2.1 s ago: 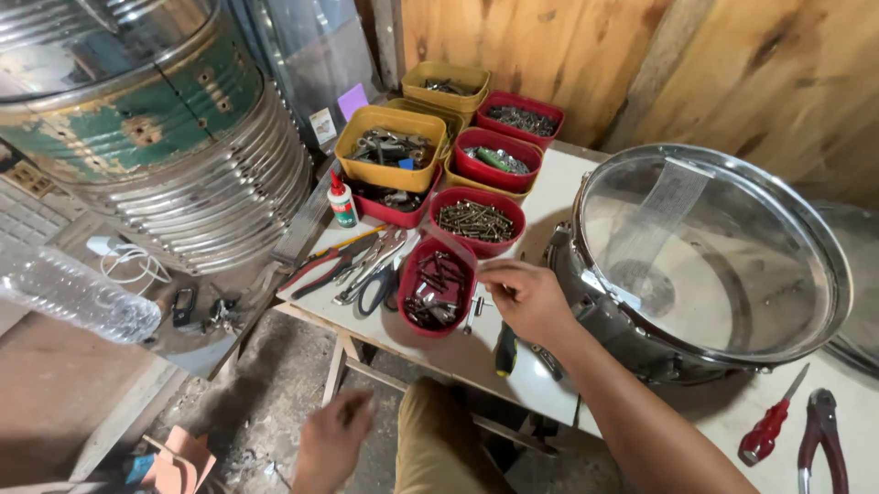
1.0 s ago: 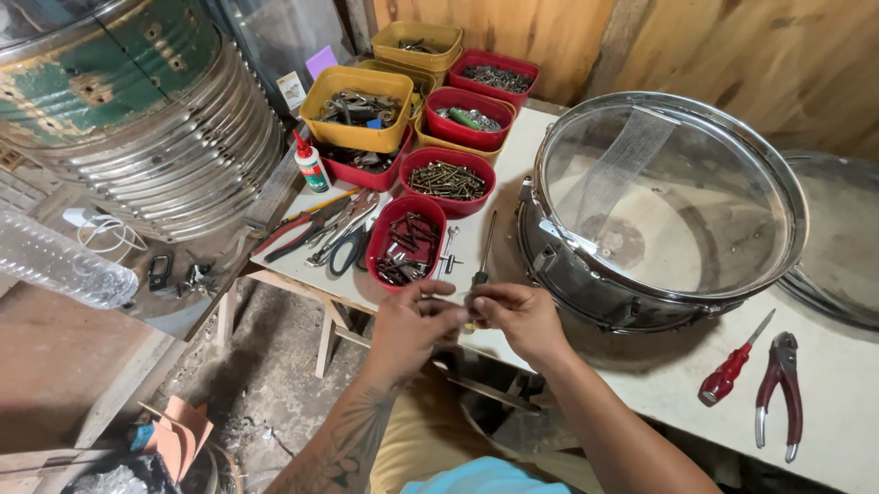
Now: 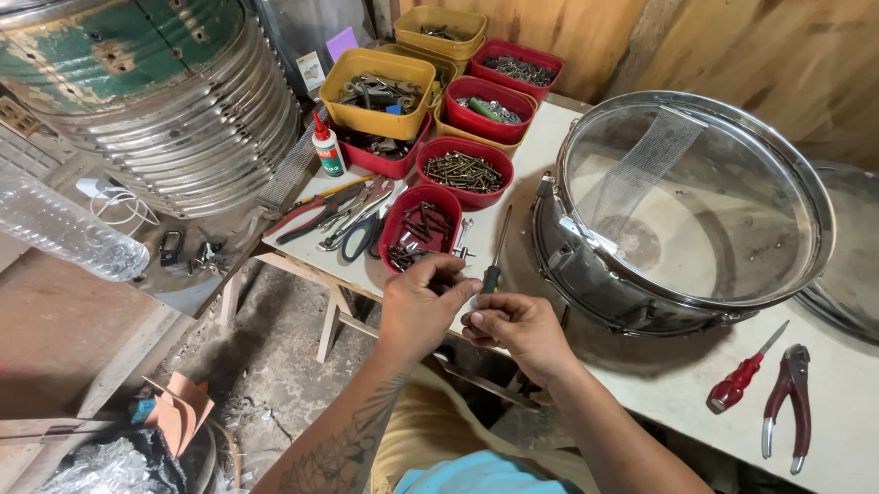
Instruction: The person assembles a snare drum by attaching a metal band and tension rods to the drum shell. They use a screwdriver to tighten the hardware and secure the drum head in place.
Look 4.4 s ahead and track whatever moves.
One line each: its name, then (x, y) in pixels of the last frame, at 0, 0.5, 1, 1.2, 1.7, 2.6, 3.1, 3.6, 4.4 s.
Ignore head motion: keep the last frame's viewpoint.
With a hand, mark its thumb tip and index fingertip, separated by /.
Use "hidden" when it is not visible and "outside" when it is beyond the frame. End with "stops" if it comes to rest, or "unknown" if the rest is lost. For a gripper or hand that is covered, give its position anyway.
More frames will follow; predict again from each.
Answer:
clear plastic strap: (474, 302) (464, 308) (465, 312) (466, 312) (458, 328) (468, 338) (460, 341) (494, 295) (581, 217)
left hand: (476, 282)/(460, 266) (472, 271)/(467, 269) (471, 278)/(472, 281) (472, 279)/(475, 282) (462, 292)/(467, 299) (475, 288)/(470, 306) (465, 295)/(461, 307) (486, 266)/(490, 272) (569, 212)/(576, 190)
right hand: (476, 318)/(476, 304) (474, 325)/(474, 312) (471, 333)/(472, 319) (469, 337)/(471, 324) (461, 345)/(459, 342) (499, 333)/(495, 318) (632, 235)/(618, 217) (595, 270)/(599, 238) (598, 274)/(601, 215)

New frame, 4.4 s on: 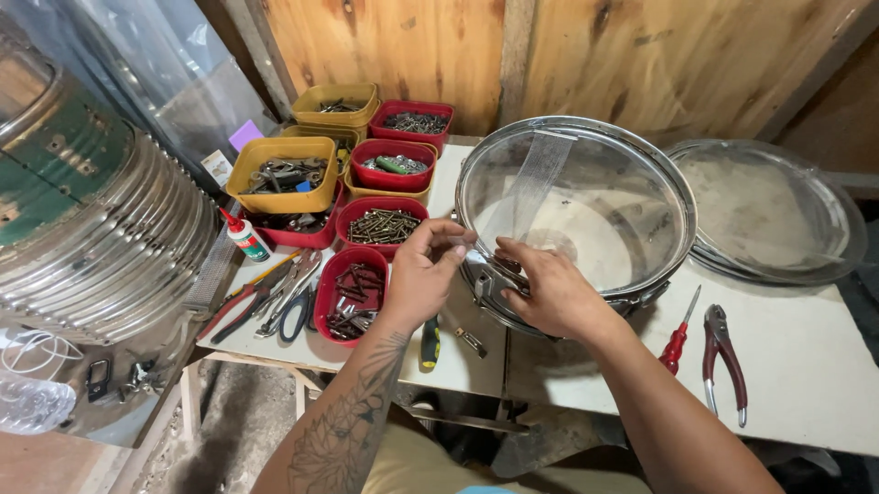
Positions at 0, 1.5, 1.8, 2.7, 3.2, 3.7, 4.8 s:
snare wire band: (527, 196) (527, 197) (535, 217) (535, 217) (535, 217) (535, 217) (528, 217)
clear plastic strap: (475, 251) (480, 253) (457, 289) (554, 406) (499, 330) hidden (472, 320)
left hand: (464, 249)/(464, 228) (469, 246)/(463, 231) (455, 278)/(445, 253) (564, 387)/(554, 341) (501, 306)/(474, 270) (481, 257)/(460, 238) (457, 291)/(450, 276)
right hand: (509, 296)/(497, 242) (510, 285)/(497, 262) (584, 281)/(586, 277) (651, 309)/(661, 277) (625, 307)/(614, 320) (596, 306)/(600, 295) (521, 292)/(515, 304)

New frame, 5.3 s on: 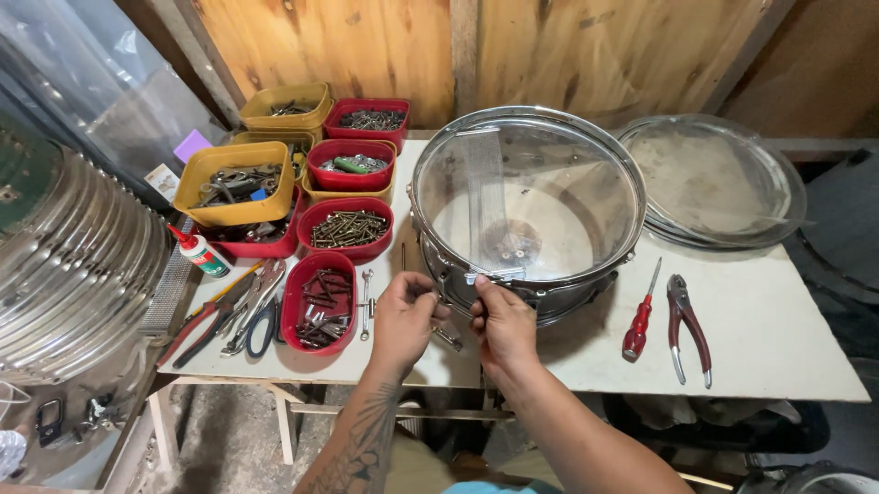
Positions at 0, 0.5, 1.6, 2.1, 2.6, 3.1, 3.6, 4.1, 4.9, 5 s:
snare wire band: (488, 204) (487, 203) (492, 203) (492, 201) (501, 193) (504, 191) (499, 188) (494, 188) (484, 194) (485, 195)
clear plastic strap: (456, 305) (475, 288) (484, 285) (491, 282) (499, 263) (508, 240) (520, 241) (501, 266) (478, 277) (472, 273)
left hand: (432, 296)/(431, 286) (478, 283)/(472, 285) (483, 274)/(484, 288) (489, 274)/(488, 287) (465, 270)/(473, 253) (499, 232)/(493, 222) (515, 236)/(508, 225) (495, 256)/(478, 259) (459, 274)/(467, 274) (459, 260)/(454, 253)
right hand: (477, 277)/(478, 289) (486, 279)/(481, 293) (534, 293)/(535, 307) (520, 261)/(524, 243) (538, 239)/(542, 224) (544, 231)/(548, 223) (532, 229)/(537, 223) (531, 223)/(532, 214) (506, 244)/(503, 231) (503, 244)/(502, 232)

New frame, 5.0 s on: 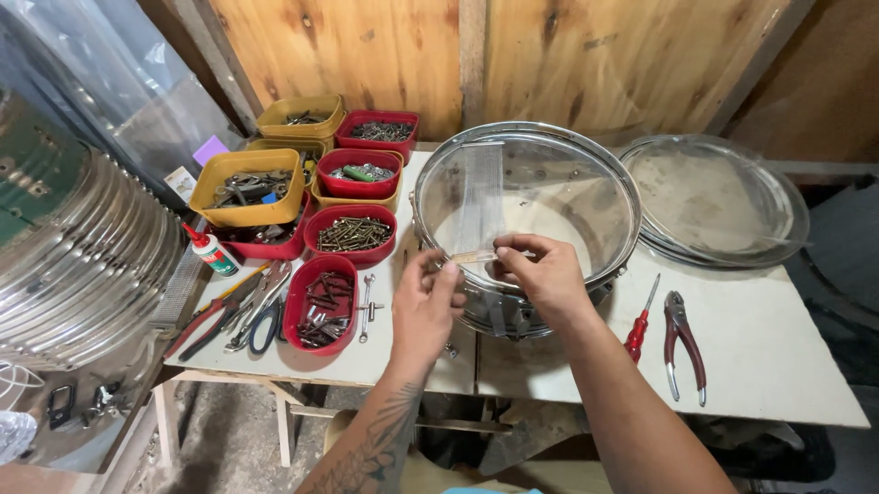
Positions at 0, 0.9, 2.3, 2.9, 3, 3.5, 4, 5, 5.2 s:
snare wire band: (481, 203) (484, 187) (486, 209) (493, 199) (495, 196) (546, 197) (526, 200) (517, 210) (517, 210)
clear plastic strap: (464, 276) (483, 239) (485, 300) (483, 303) (483, 303) (480, 305) (482, 306) (490, 306) (494, 308)
left hand: (451, 263)/(448, 257) (483, 249)/(470, 245) (477, 314)/(472, 307) (474, 323)/(471, 314) (473, 323)/(471, 313) (474, 322)/(473, 312) (476, 322)/(474, 313) (470, 328)/(468, 323) (473, 329)/(470, 325)
right hand: (497, 251)/(497, 239) (490, 243)/(504, 204) (507, 284)/(508, 264) (472, 257)/(476, 249) (474, 255)/(482, 247) (485, 249)/(511, 228) (479, 246)/(510, 219) (575, 339)/(574, 331) (530, 355)/(524, 347)

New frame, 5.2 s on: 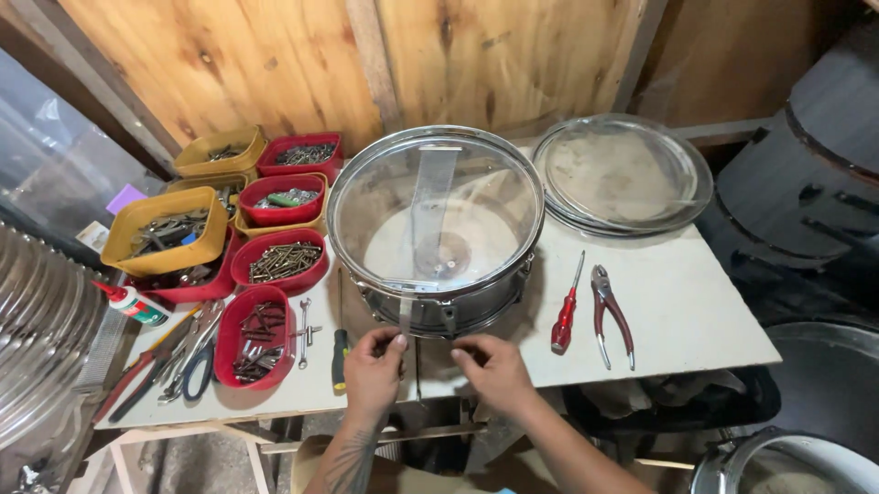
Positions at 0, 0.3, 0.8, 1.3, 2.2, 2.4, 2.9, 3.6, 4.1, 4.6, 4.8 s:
left hand: (401, 337)/(400, 334) (397, 341)/(395, 336) (320, 272)/(320, 269) (344, 224)/(331, 225) (341, 218)/(328, 209) (339, 219)/(327, 211) (331, 216)/(320, 208) (336, 216)/(323, 208) (336, 219)/(320, 222) stops
right hand: (457, 353)/(453, 346) (475, 361)/(471, 353) (566, 254)/(568, 251) (538, 215)/(551, 235) (533, 209)/(547, 202) (531, 209)/(545, 206) (531, 204)/(538, 213) (534, 205)/(546, 208) (534, 211)/(540, 220) stops

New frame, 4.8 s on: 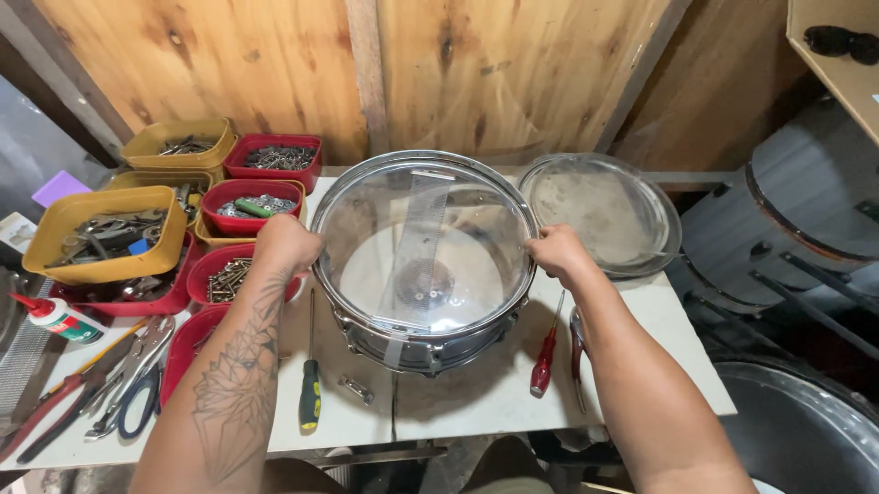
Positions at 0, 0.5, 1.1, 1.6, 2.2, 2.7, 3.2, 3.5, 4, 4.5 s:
left hand: (322, 242)/(309, 246) (331, 243)/(317, 247) (317, 242)/(318, 239) (322, 236)/(315, 239) (314, 217)/(312, 217) (310, 223)/(309, 226) (314, 230)/(311, 236) (313, 233)/(309, 241) (315, 232)/(305, 230) (316, 231)/(305, 231)
right hand: (531, 246)/(532, 251) (531, 246)/(536, 239) (532, 246)/(536, 250) (532, 247)/(544, 253) (525, 263)/(536, 274) (531, 257)/(541, 268) (537, 245)/(541, 253) (534, 241)/(540, 250) (523, 247)/(536, 254) (531, 264)/(530, 267)

